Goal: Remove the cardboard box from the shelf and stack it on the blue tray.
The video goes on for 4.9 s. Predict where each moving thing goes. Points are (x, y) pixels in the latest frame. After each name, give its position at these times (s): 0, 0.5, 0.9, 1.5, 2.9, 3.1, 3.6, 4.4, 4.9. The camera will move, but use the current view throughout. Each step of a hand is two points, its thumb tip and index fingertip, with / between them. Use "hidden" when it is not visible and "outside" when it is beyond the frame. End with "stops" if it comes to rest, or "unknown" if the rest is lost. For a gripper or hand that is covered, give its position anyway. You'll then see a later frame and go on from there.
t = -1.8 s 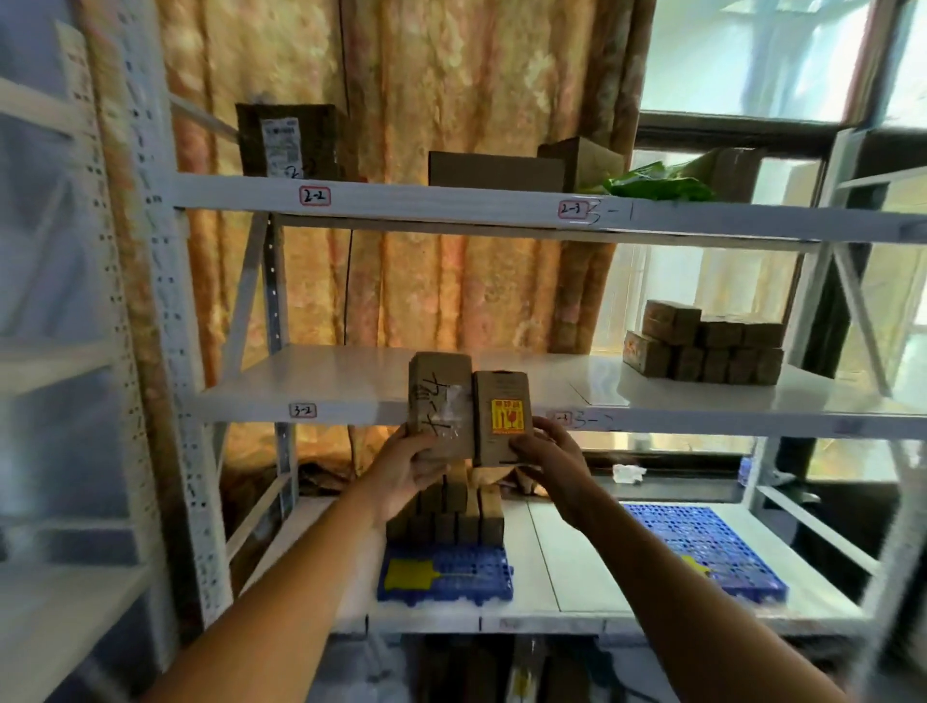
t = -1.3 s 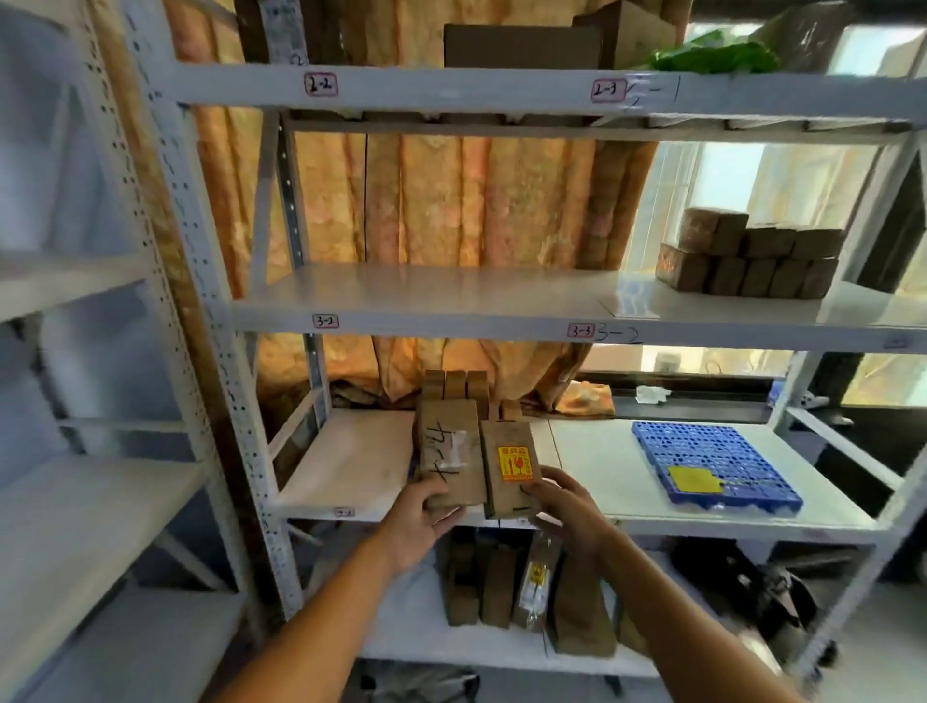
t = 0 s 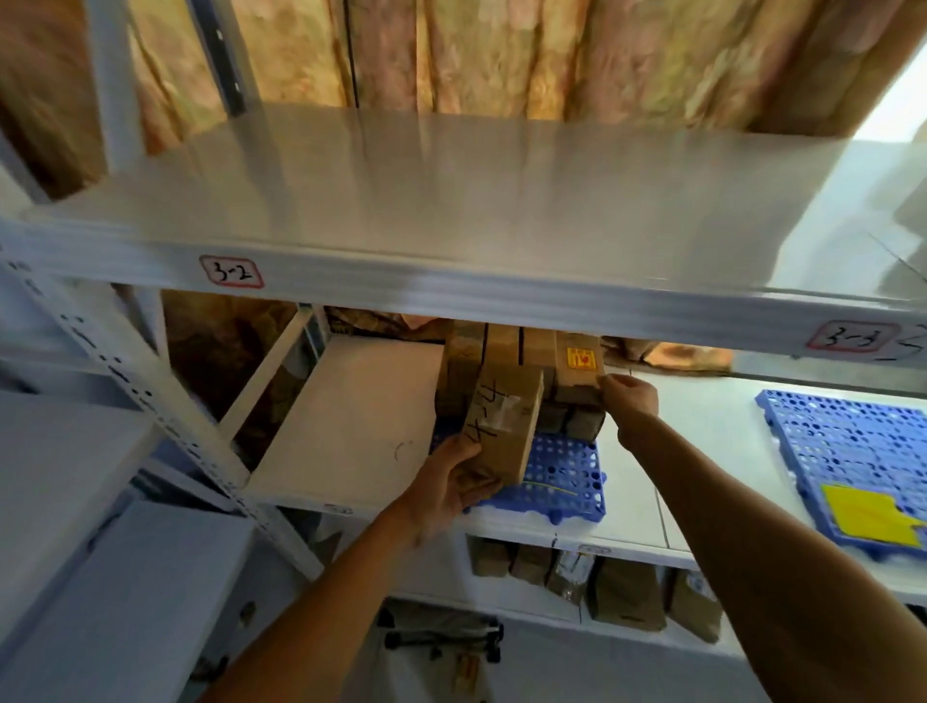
cardboard box marked 4-4: (503, 422) (620, 396) (602, 368) (584, 372) (594, 367) stops
left hand: (483, 447)/(488, 440) (623, 424)/(599, 420) (546, 389)/(554, 382) (530, 375)/(541, 333) outside outside outside outside outside
right hand: (598, 380)/(593, 383) (629, 391)/(628, 400) (623, 336)/(625, 349) (604, 340)/(597, 350) outside outside outside outside outside

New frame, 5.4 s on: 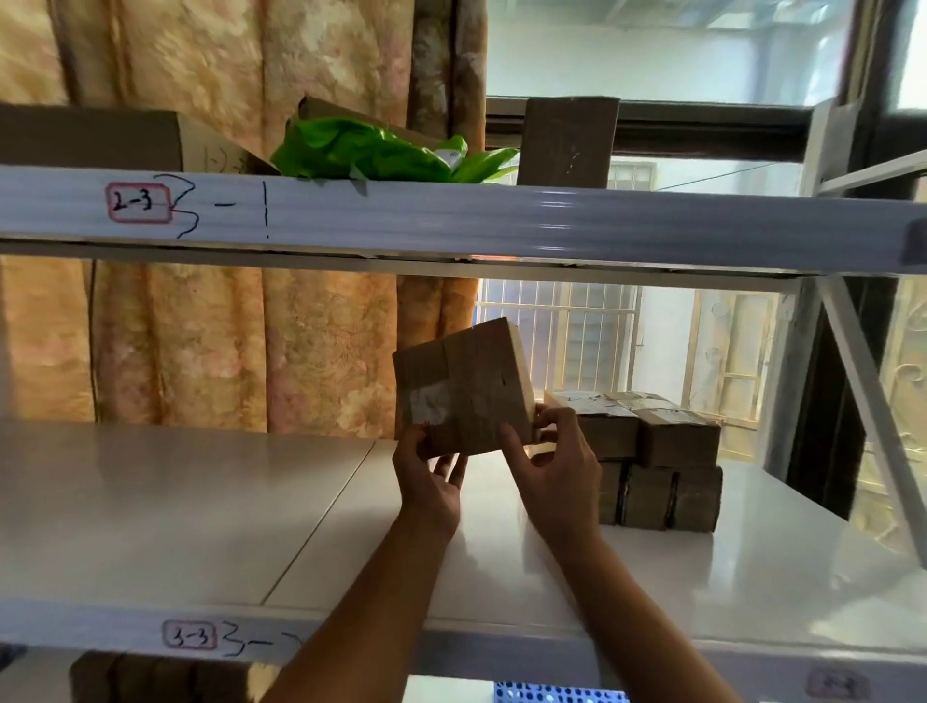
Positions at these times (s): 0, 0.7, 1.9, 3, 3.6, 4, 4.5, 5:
small brown cardboard box: (426, 397) (431, 439) outside outside stops
small brown cardboard box: (490, 386) (516, 447) outside outside stops
small cardboard box with white label: (548, 480) (548, 480) (548, 480) (548, 480) (548, 480) (548, 480) (554, 473) (530, 446)
small cardboard box marked 2-3: (598, 425) (598, 425) (598, 425) (598, 425) (598, 425) (598, 425) (581, 422) (590, 401)
left hand: (432, 425)/(442, 429) (456, 494)/(395, 456) outside outside outside (590, 563)/(559, 513) (597, 495)/(565, 451) (556, 467)/(509, 444)
right hand: (504, 428)/(536, 423) (475, 509)/(541, 458) outside outside outside (642, 554)/(644, 509) (588, 488)/(585, 404) (582, 465)/(589, 424)

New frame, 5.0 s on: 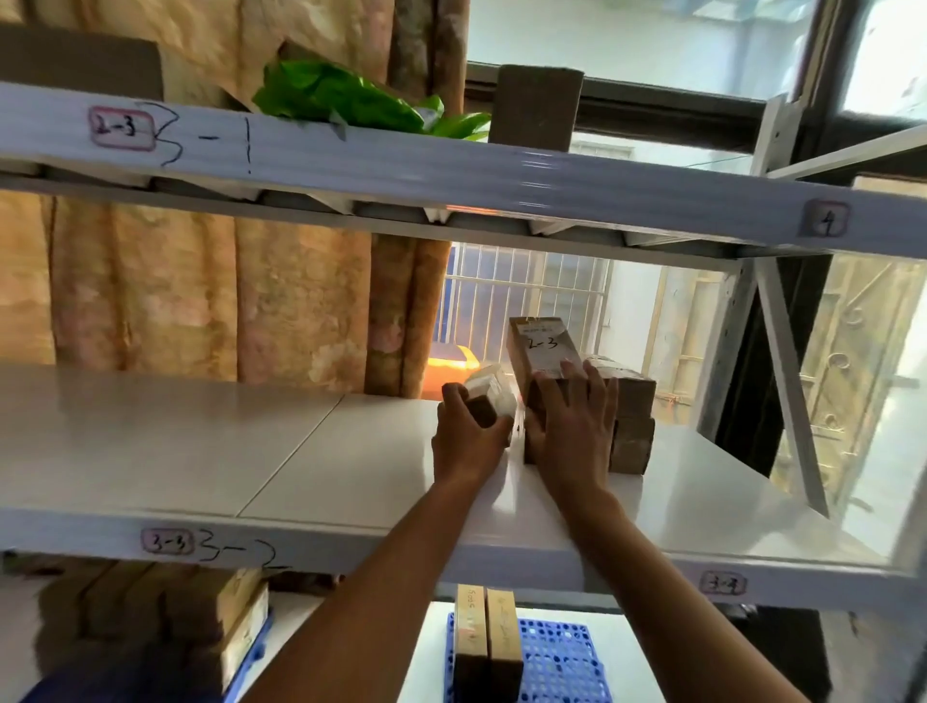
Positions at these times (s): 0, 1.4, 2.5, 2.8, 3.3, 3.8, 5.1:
small cardboard box with white label: (490, 397) (510, 416) outside (447, 653) (465, 653) (603, 654) (560, 642)
small cardboard box marked 2-3: (545, 357) (610, 443) outside outside (538, 657) (533, 641) (533, 641)
left hand: (511, 413)/(470, 393) (538, 498)/(491, 445) outside (465, 692)/(426, 664) (485, 670)/(447, 636) outside/(566, 650) (461, 629)/(450, 600)
right hand: (534, 413)/(542, 377) (625, 457)/(671, 418) outside (581, 674)/outside (547, 625)/(540, 639) (588, 638)/(611, 637) (589, 650)/(601, 645)

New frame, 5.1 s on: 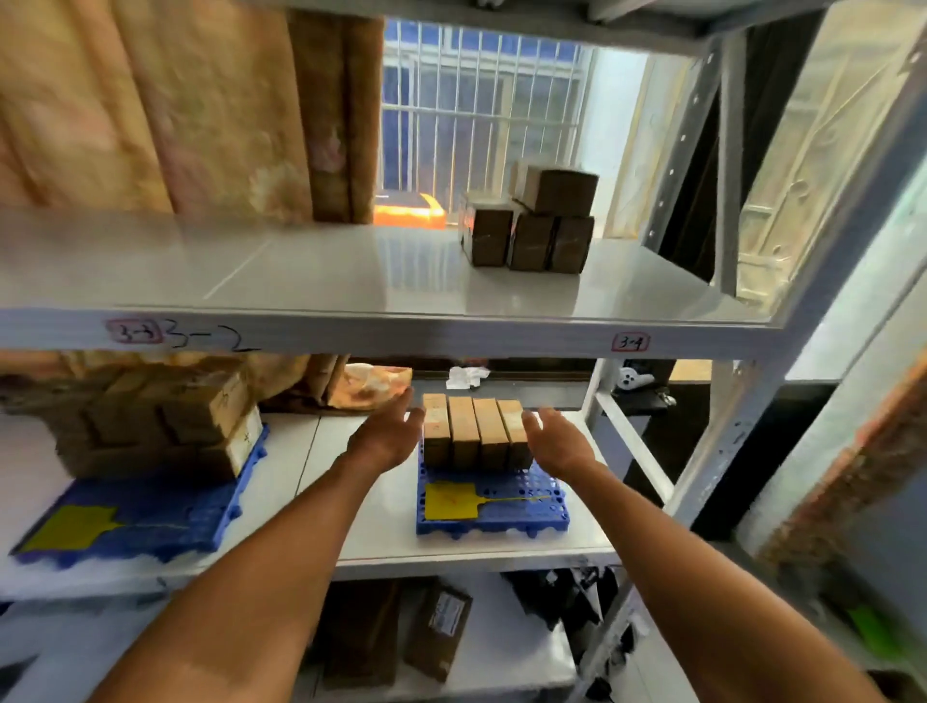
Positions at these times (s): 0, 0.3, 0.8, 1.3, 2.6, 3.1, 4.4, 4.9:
small brown cardboard box: (487, 233) (487, 233) (487, 233) (490, 217) (513, 420) (433, 453) (441, 401) (444, 400)
small brown cardboard box: (556, 190) (556, 190) (556, 190) (550, 183) (584, 410) (476, 455) (475, 399) (475, 399)
left hand: (421, 401)/(413, 386) (456, 418)/(444, 391) (498, 262)/(481, 238) (518, 239)/(501, 183) (537, 499)/(491, 442) (441, 465)/(420, 458) (438, 403)/(420, 393) (538, 384)/(531, 362)
right hand: (528, 411)/(539, 411) (531, 415)/(537, 396) (557, 275)/(572, 251) (518, 193)/(587, 146) (576, 495)/(576, 459) (476, 475)/(470, 496) (506, 405)/(508, 425) (556, 403)/(560, 374)

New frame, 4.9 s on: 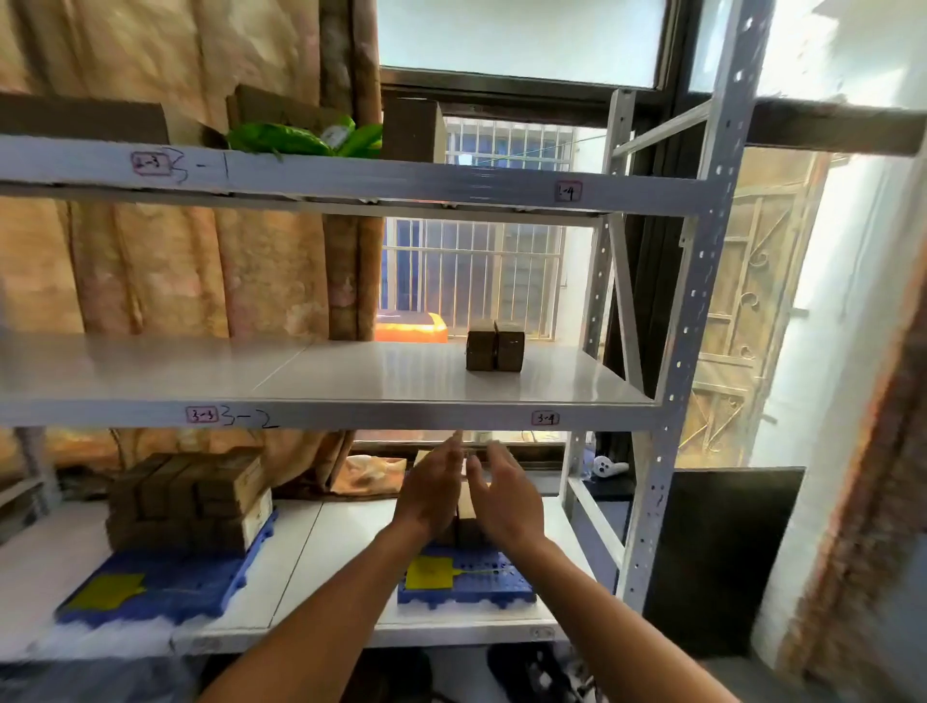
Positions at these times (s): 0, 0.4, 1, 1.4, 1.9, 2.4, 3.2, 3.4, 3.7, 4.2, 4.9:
small brown cardboard box: (481, 346) (481, 346) (480, 343) (471, 339) (478, 436) (476, 503) (470, 481) stops
small brown cardboard box: (510, 348) (510, 348) (504, 341) (501, 340) (520, 439) (505, 504) (497, 487) (494, 487) (495, 486) (507, 483) (507, 483)
left hand: (458, 441)/(463, 431) (453, 351)/(454, 349) (471, 332)/(468, 341) (461, 339)/(461, 345) (463, 470)/(461, 457) (467, 514)/(464, 511) (471, 484)/(466, 473) (429, 459)/(414, 453) (415, 476)/(411, 475) (405, 499)/(426, 502) (392, 516)/(395, 527)
right hand: (472, 454)/(482, 439) (504, 367)/(522, 359) (512, 325)/(515, 339) (512, 349)/(515, 351) (525, 480)/(532, 470) (512, 523)/(514, 525) (504, 483)/(504, 491) (501, 483)/(503, 487) (503, 480)/(503, 485) (515, 491)/(501, 502) (539, 523)/(534, 535)

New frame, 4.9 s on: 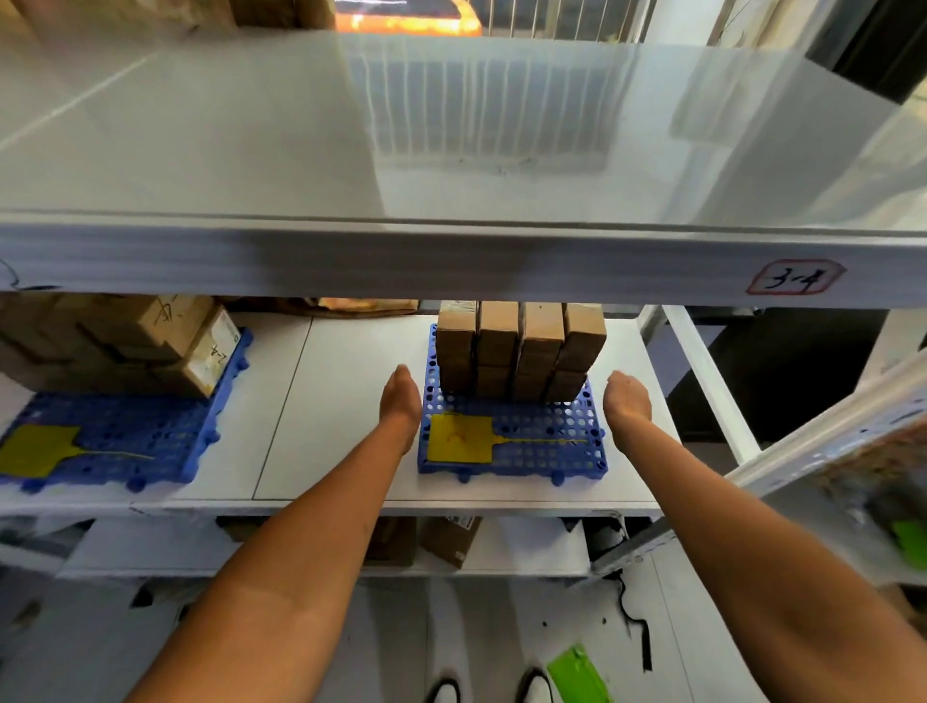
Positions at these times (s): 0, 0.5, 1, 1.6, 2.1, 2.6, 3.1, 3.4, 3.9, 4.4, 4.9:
blue plastic tray with yellow tag: (513, 417) (528, 420) (535, 408) stops
blue plastic tray with yellow tag: (116, 420) (116, 420) (116, 420) (116, 420) (116, 420) (116, 420) (116, 420) (116, 420) (116, 420) (115, 426) (141, 429)
left hand: (404, 369)/(410, 374) (428, 402)/(448, 425) (424, 378)/(420, 368) (195, 501)/(202, 445) outside outside outside outside/(1, 322) outside/(19, 335) (9, 390)/(58, 412) (38, 404)/(77, 422)
right hand: (621, 379)/(607, 389) (608, 425)/(609, 409) (606, 409)/(621, 410) (549, 498)/(585, 459) (185, 505)/(269, 440) (5, 446)/(95, 407) (97, 284)/(168, 315) (112, 296)/(116, 306) (201, 334)/(202, 345) (219, 409)/(206, 418) (248, 412)/(237, 427)

